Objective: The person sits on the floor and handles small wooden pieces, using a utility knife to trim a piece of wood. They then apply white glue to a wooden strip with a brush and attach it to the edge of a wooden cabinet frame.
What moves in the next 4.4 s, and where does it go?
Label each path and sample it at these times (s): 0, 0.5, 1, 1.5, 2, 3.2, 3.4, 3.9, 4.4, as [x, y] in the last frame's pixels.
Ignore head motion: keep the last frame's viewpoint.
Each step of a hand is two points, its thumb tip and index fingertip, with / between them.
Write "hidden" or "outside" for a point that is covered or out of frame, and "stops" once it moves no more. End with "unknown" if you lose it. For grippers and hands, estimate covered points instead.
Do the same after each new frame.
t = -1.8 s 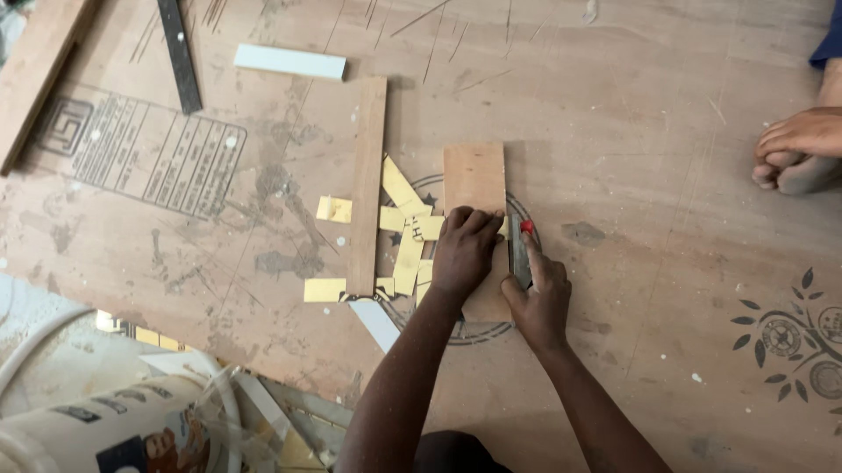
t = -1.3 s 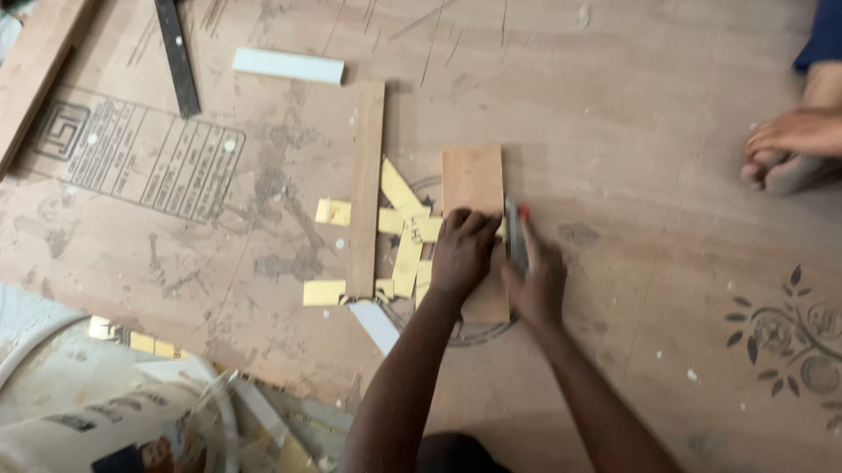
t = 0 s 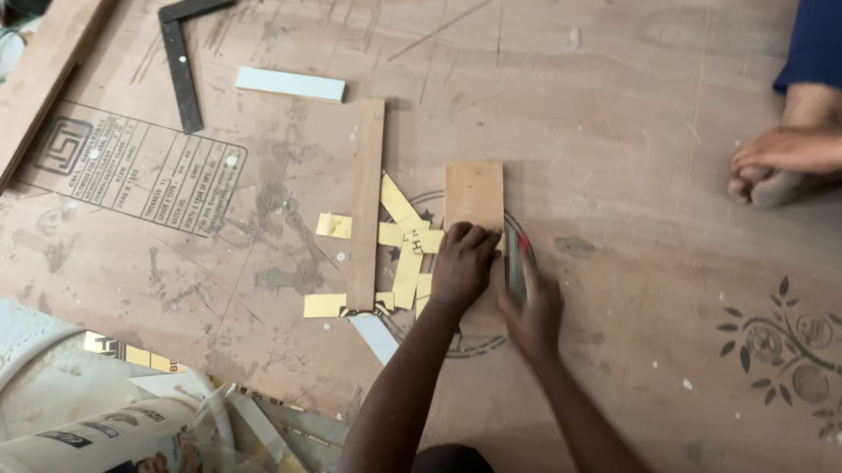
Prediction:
small grey hand plane with red knob: [516, 267] [519, 238] [518, 248] [522, 250] [525, 185] outside stops
gold mirror laminate strip: [500, 244] [505, 244] [504, 242] [506, 244] hidden outside outside outside outside
left hand: [497, 254]/[500, 230] [500, 254]/[503, 233] [500, 251]/[504, 227] [502, 254]/[507, 231] [500, 256]/[506, 236] outside outside outside outside
right hand: [503, 274]/[526, 235] [508, 266]/[529, 222] [510, 265]/[532, 219] [508, 278]/[530, 233] [515, 205]/[539, 166] outside outside outside outside

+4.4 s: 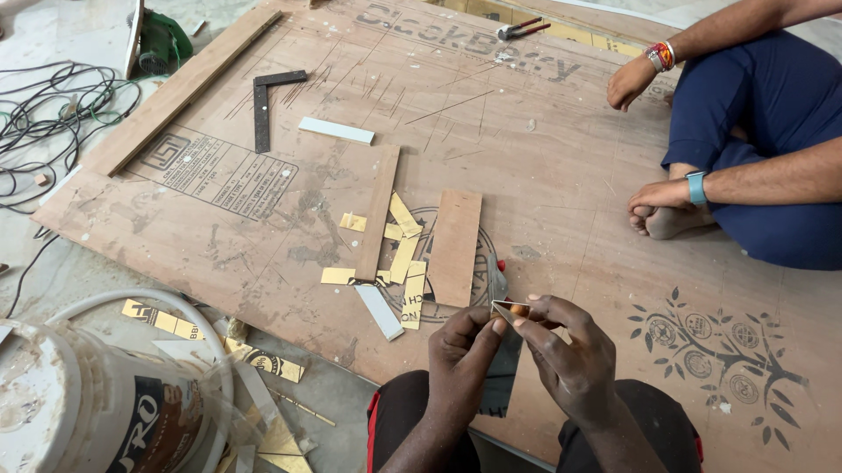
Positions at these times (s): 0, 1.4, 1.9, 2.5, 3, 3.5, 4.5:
gold mirror laminate strip: [505, 352] [491, 359] [485, 365] [475, 356] [446, 357] [456, 350] [451, 338]
left hand: [497, 324]/[504, 323] [500, 345]/[500, 321] [491, 330]/[497, 324] [474, 331]/[477, 321] [448, 335]/[449, 329] [458, 328]/[456, 323] [460, 337]/[457, 326]
right hand: [517, 331]/[518, 317] [499, 321]/[511, 312] [490, 322]/[493, 309] [543, 254]/[548, 247] [527, 309]/[539, 294] [474, 315]/[477, 311] [463, 325]/[469, 313]

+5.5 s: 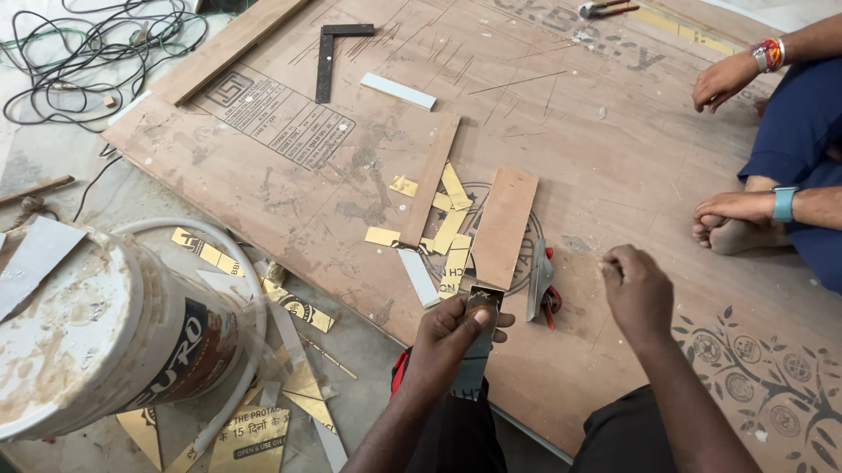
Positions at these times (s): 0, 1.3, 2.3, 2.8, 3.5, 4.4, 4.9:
gold mirror laminate strip: [476, 342] [500, 322] [465, 315] [430, 311] [212, 422] outside outside
left hand: [484, 312]/[497, 308] [506, 317]/[508, 321] [465, 315]/[466, 308] [426, 300]/[434, 296] outside unknown
right hand: [602, 261]/[611, 258] [512, 282]/[511, 299] [467, 286]/[465, 292] [449, 255]/[444, 262] [283, 333]/[271, 329] outside outside

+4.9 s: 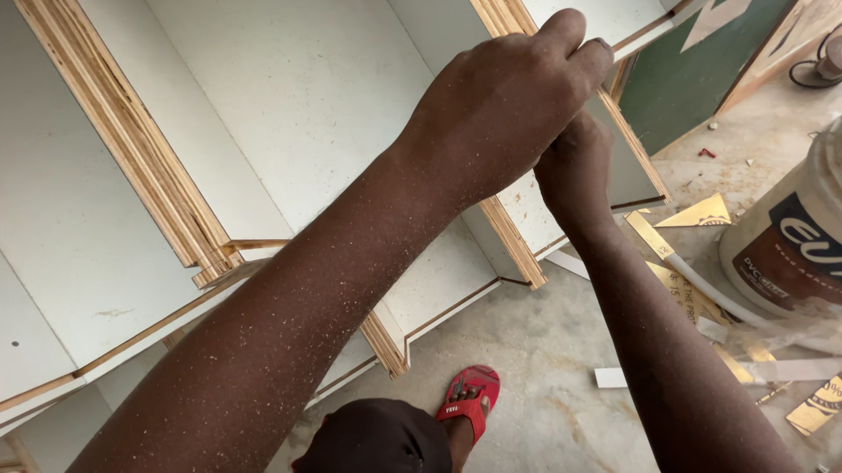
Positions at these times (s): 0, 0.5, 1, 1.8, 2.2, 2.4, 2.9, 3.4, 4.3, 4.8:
gold mirror laminate strip: [576, 110] [570, 118] [565, 125] [546, 128] [570, 121] [534, 117] [530, 117] [532, 121] [539, 125] [555, 133]
left hand: [551, 85]/[581, 44] [552, 75]/[580, 28] [570, 73]/[598, 27] [562, 95]/[606, 45] [555, 84]/[601, 30] [554, 87]/[606, 30] [550, 87]/[605, 28] [550, 83]/[602, 29] [551, 82]/[603, 29] [561, 102]/[600, 47]
right hand: [536, 125]/[538, 116] [529, 119]/[543, 117] [531, 118]/[539, 114] [532, 125]/[538, 121] [520, 154]/[523, 140] [482, 180]/[507, 134] [484, 187]/[507, 135] [486, 189]/[512, 138] [492, 187]/[510, 153] [513, 138]/[550, 113]

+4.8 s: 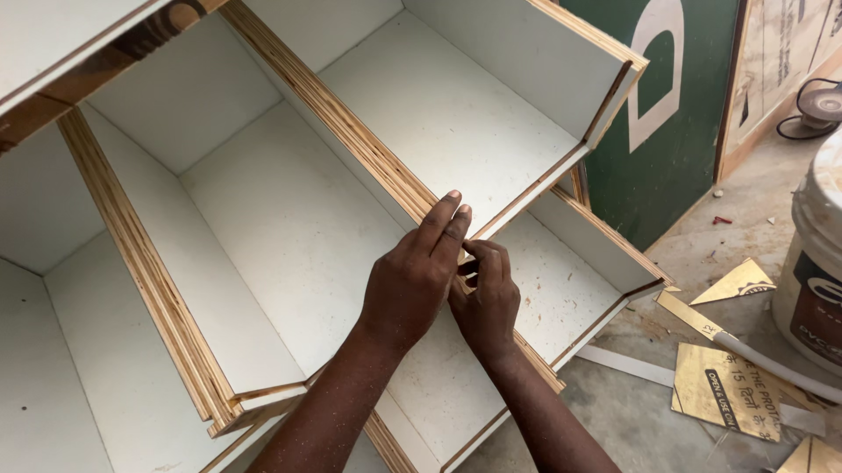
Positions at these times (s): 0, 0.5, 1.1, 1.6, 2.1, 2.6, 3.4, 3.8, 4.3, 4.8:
gold mirror laminate strip: [464, 260] [451, 251] [457, 247] [489, 265] [746, 449] [677, 390] [695, 412] [690, 412] [632, 472] outside
left hand: [451, 241]/[460, 206] [441, 275]/[439, 203] [456, 239]/[459, 222] [491, 295]/[489, 269] outside/[699, 389] [675, 413]/[656, 342] [707, 448]/[716, 390] [705, 443]/[700, 378] outside/[641, 440] outside
right hand: [449, 265]/[468, 244] [443, 270]/[468, 252] [446, 261]/[473, 247] [495, 278]/[525, 253] outside/[746, 419] outside outside outside [808, 452]/[777, 451] outside

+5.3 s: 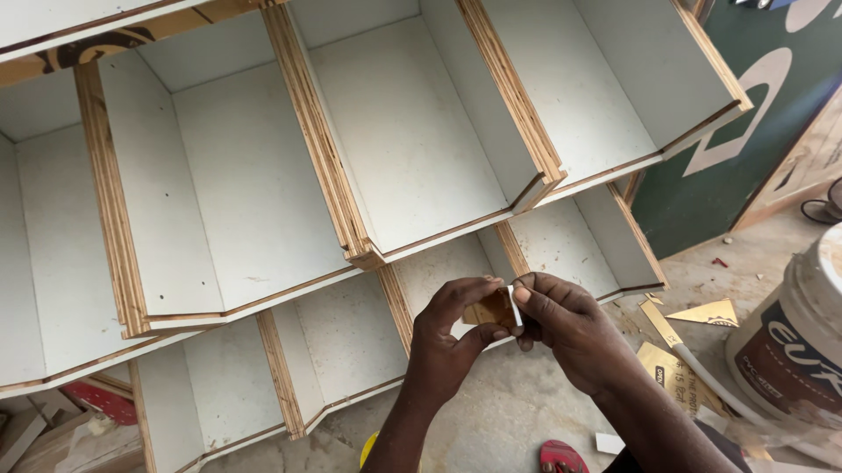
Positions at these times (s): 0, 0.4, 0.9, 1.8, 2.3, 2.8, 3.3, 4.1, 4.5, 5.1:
gold mirror laminate strip: [492, 310] [461, 285] [443, 287] [489, 305] [497, 319] [499, 327] [497, 332] [482, 319] [404, 323] [415, 302]
white backing paper strip: [516, 307] [517, 301] [555, 308] [615, 328] hidden hidden hidden hidden hidden hidden
thin peeled film strip: hidden hidden hidden hidden hidden hidden [517, 311] [478, 347] hidden hidden
left hand: [507, 335]/[497, 285] [469, 314]/[466, 263] [423, 302]/[428, 243] [502, 327]/[479, 280] [505, 343]/[488, 290] [513, 357]/[496, 297] [510, 365]/[499, 301] [475, 342]/[497, 308] [403, 351]/[411, 309] [414, 326]/[422, 292]
right hand: [523, 288]/[509, 301] [534, 274]/[515, 293] [607, 289]/[580, 299] [680, 309]/[682, 322] [536, 289]/[525, 292] [532, 295]/[528, 308] [534, 294]/[518, 304] [507, 277]/[507, 296] [453, 375]/[460, 374] [382, 427]/[379, 415]

